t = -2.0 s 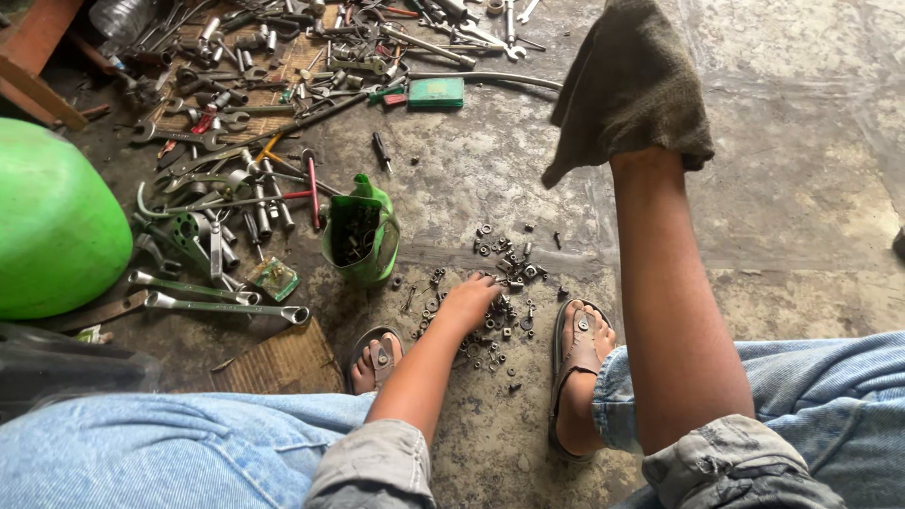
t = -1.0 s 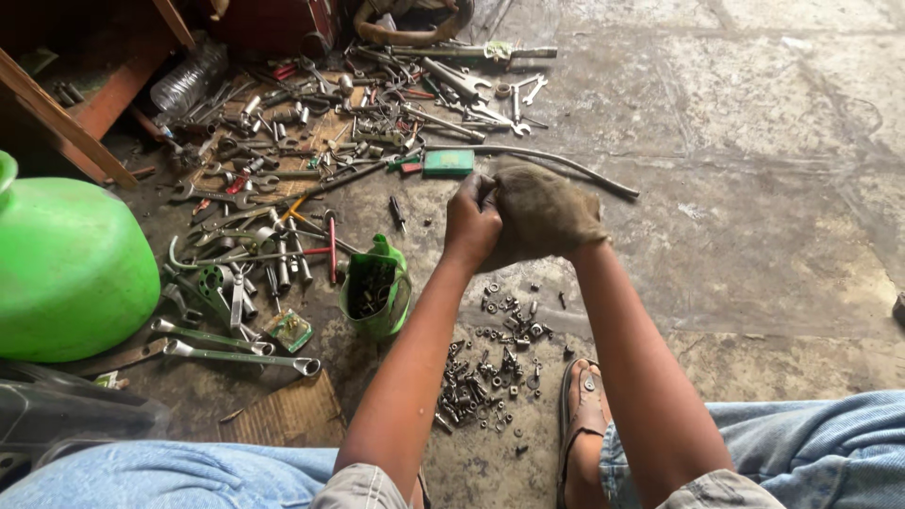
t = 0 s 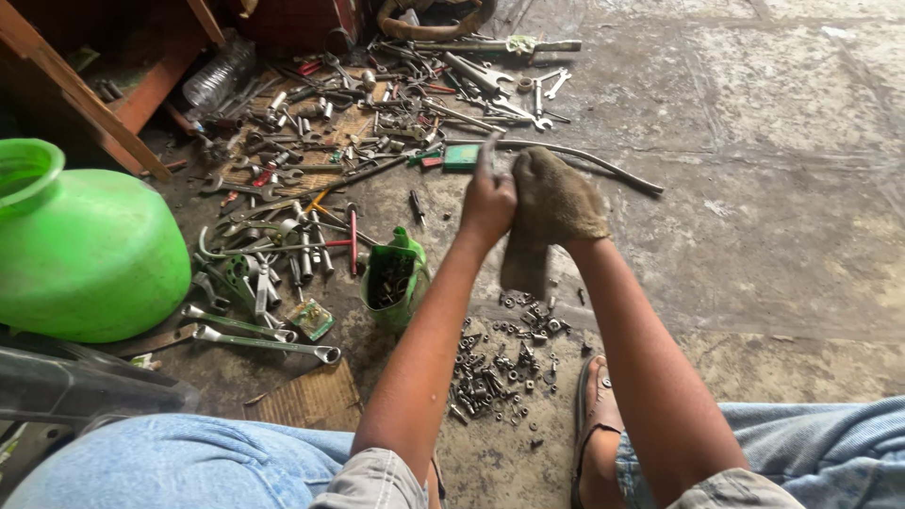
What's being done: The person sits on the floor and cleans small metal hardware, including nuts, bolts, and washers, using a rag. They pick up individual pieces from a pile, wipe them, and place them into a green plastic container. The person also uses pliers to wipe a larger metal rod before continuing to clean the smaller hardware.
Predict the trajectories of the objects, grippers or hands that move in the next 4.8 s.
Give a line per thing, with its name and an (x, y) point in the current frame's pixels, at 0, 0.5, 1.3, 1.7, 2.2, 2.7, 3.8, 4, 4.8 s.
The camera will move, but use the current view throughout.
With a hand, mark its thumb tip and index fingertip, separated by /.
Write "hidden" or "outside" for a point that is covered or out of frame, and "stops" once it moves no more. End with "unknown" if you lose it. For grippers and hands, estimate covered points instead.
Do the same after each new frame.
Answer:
dirty olive-brown rag: (553, 206) (553, 211) (551, 206) (628, 178) (622, 185) (634, 179) (636, 214) stops
pile of small nuts, bolts and washers: (498, 368) (498, 368) (498, 368) (498, 368) (498, 368) (498, 368) (520, 275) (519, 288) (518, 315)
left hand: (502, 186)/(495, 137) (490, 173)/(500, 148) (528, 183)/(523, 183) (400, 233)/(391, 229) (433, 231)/(432, 233) (500, 366)/(505, 341) (529, 356)/(507, 293) (535, 369)/(544, 322) (528, 274)/(524, 283)
right hand: (504, 202)/(516, 176) (519, 190)/(515, 180) (543, 171)/(537, 177) (657, 147)/(635, 147) (652, 165)/(630, 163) (660, 158)/(638, 157) (655, 191)/(638, 188) stops

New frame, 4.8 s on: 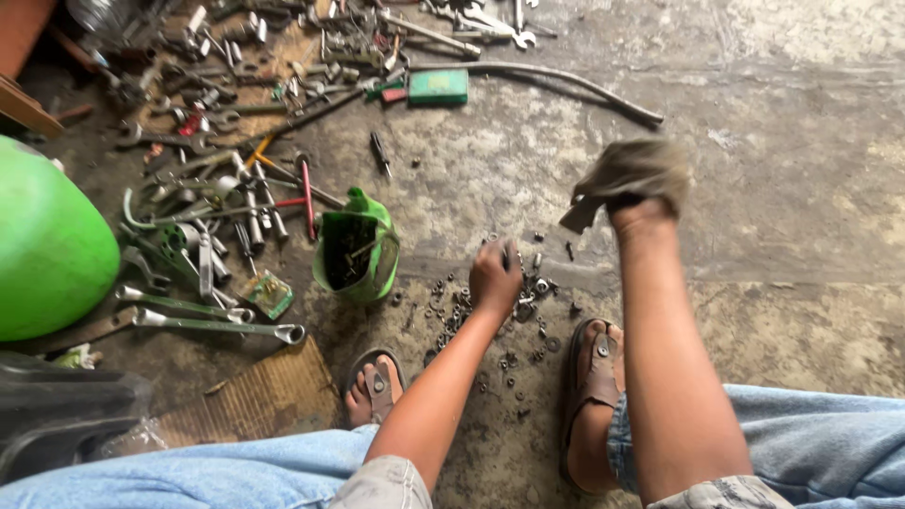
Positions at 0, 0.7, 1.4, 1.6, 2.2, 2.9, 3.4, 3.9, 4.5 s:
dirty olive-brown rag: (633, 175) (533, 202) (544, 201) (573, 194) (551, 174) (528, 183) (547, 173) (565, 177) (534, 205)
handful of nuts and bolts: (505, 259) (522, 178) hidden hidden hidden hidden hidden hidden hidden
left hand: (510, 245)/(507, 254) (542, 167)/(529, 167) (504, 159)/(498, 151) (547, 197)/(528, 207) (552, 162)/(527, 152) (501, 137)/(509, 163) (519, 143)/(519, 113) (555, 153)/(550, 128) (510, 155)/(505, 137)
right hand: (660, 145)/(643, 136) (538, 168)/(511, 152) (555, 147)/(549, 160) (598, 148)/(580, 162) (538, 151)/(537, 122) (523, 136)/(507, 144) (549, 129)/(530, 131) (556, 135)/(536, 133) (532, 168)/(512, 159)

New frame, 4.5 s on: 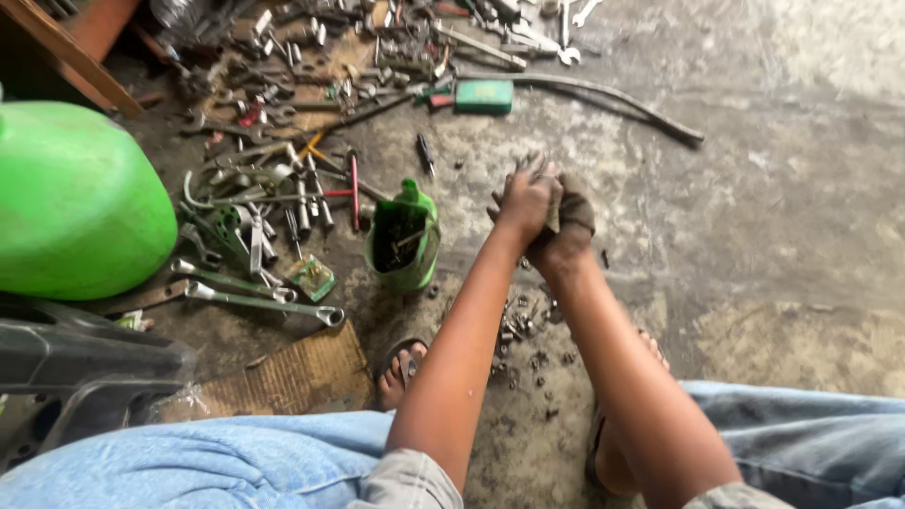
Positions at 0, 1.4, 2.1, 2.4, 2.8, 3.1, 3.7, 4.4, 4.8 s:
dirty olive-brown rag: (566, 212) (448, 204) (405, 185) (412, 167) (419, 159) (463, 148) (569, 148) (660, 161) (661, 159)
handful of nuts and bolts: hidden (446, 207) (380, 232) hidden hidden hidden hidden hidden hidden
left hand: (545, 164)/(540, 148) (379, 218)/(386, 206) (344, 211)/(344, 195) (346, 212)/(344, 201) (369, 201)/(345, 206) (362, 263)/(355, 260) (392, 312)/(385, 305) (326, 270)/(332, 277) (364, 210)/(361, 216)
right hand: (568, 176)/(549, 167) (479, 176)/(441, 164) (379, 179)/(381, 176) (390, 157)/(395, 160) (410, 131)/(403, 145) (525, 116)/(465, 121) (628, 141)/(602, 116) (715, 154)/(698, 121) (722, 158)/(707, 119)

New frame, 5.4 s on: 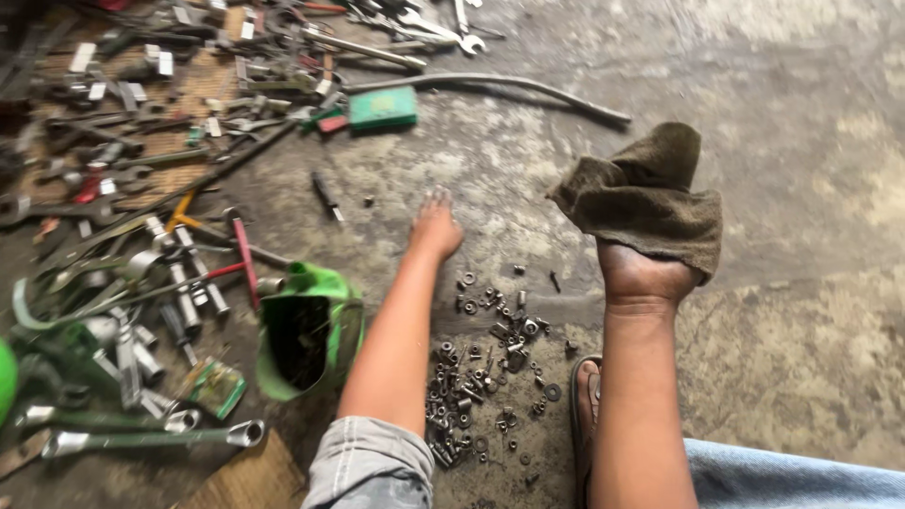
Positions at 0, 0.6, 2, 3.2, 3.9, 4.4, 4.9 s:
dirty olive-brown rag: (648, 198) (686, 197) (717, 232) (703, 220) (720, 231) (703, 233) (726, 227)
pile of small nuts, bolts and washers: (484, 365) (453, 368) (466, 373) (453, 362) (452, 363) (444, 366) (461, 360)
left hand: (453, 222)/(444, 191) (543, 296)/(530, 270) (442, 298)/(415, 271) (561, 338)/(562, 320) (529, 329)/(527, 293) (513, 350)/(506, 338) (526, 350)/(517, 345)
right hand: (711, 200)/(686, 158) (748, 200)/(719, 155) (785, 237)/(768, 188) (780, 228)/(761, 179) (789, 239)/(771, 191) (772, 235)/(755, 189) (795, 233)/(779, 184)

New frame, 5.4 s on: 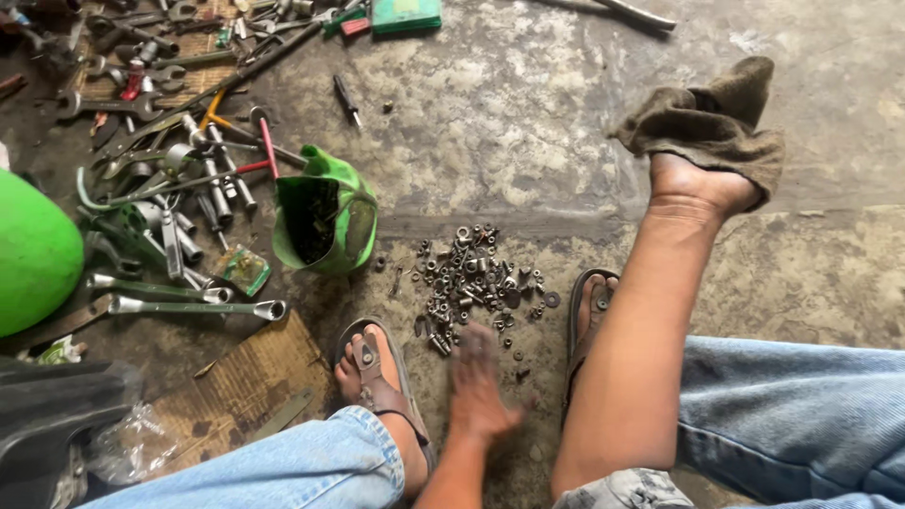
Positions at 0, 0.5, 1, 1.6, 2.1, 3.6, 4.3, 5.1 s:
dirty olive-brown rag: (704, 127) (695, 135) (689, 130) (688, 142) (672, 147) (661, 153) (652, 161) (565, 203)
pile of small nuts, bolts and washers: (474, 283) (449, 297) (458, 284) (450, 276) (457, 276) (464, 265) (488, 319) (488, 319)
handful of nuts and bolts: hidden hidden hidden hidden hidden (476, 263) (487, 264) (488, 145)
left hand: (531, 381)/(476, 323) (506, 307)/(461, 259) (468, 330)/(406, 327) (418, 293)/(364, 301) (418, 266)/(372, 253) (517, 275)/(497, 249) (492, 264)/(489, 255) (498, 121)/(513, 136)
right hand: (780, 136)/(764, 83) (771, 139)/(749, 87) (764, 140)/(740, 93) (757, 149)/(737, 98) (746, 149)/(720, 105) (728, 154)/(700, 112) (714, 157)/(690, 116) (550, 169)/(524, 144)

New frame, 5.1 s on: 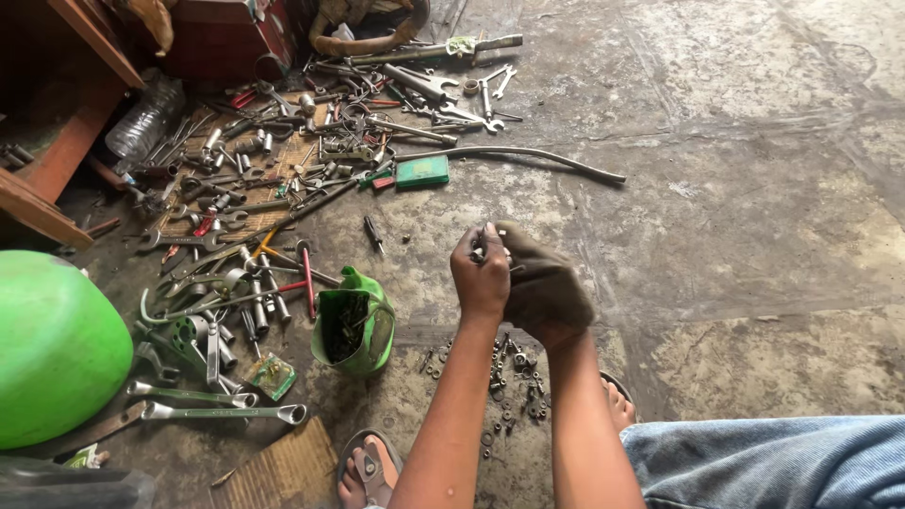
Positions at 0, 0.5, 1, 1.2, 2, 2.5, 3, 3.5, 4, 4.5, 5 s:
dirty olive-brown rag: (543, 287) (522, 265) (520, 263) (550, 252) (590, 256) (600, 258) (597, 260) (602, 264) (601, 268) stops
pile of small nuts, bolts and washers: (506, 379) (506, 379) (506, 379) (506, 379) (481, 352) (495, 361) stops
handful of nuts and bolts: (485, 249) (506, 251) (524, 257) (560, 246) (604, 254) (613, 257) (609, 258) (615, 262) (612, 267) stops
left hand: (492, 233)/(503, 243) (518, 248)/(509, 235) (449, 253)/(447, 258) (454, 315)/(439, 305) (497, 364)/(453, 338) (472, 355)/(459, 342) (467, 347)/(447, 334) (458, 332)/(456, 334) (469, 351)/(460, 341) (438, 299)/(399, 266) (523, 378)/(445, 343)
right hand: (530, 263)/(510, 247) (532, 240)/(506, 225) (560, 240)/(537, 227) (598, 239)/(570, 221) (643, 248)/(613, 222) (653, 251)/(623, 224) (648, 253)/(620, 228) (653, 257)/(624, 230) (654, 262)/(624, 235) (646, 263)/(617, 236) (644, 266)/(612, 240)

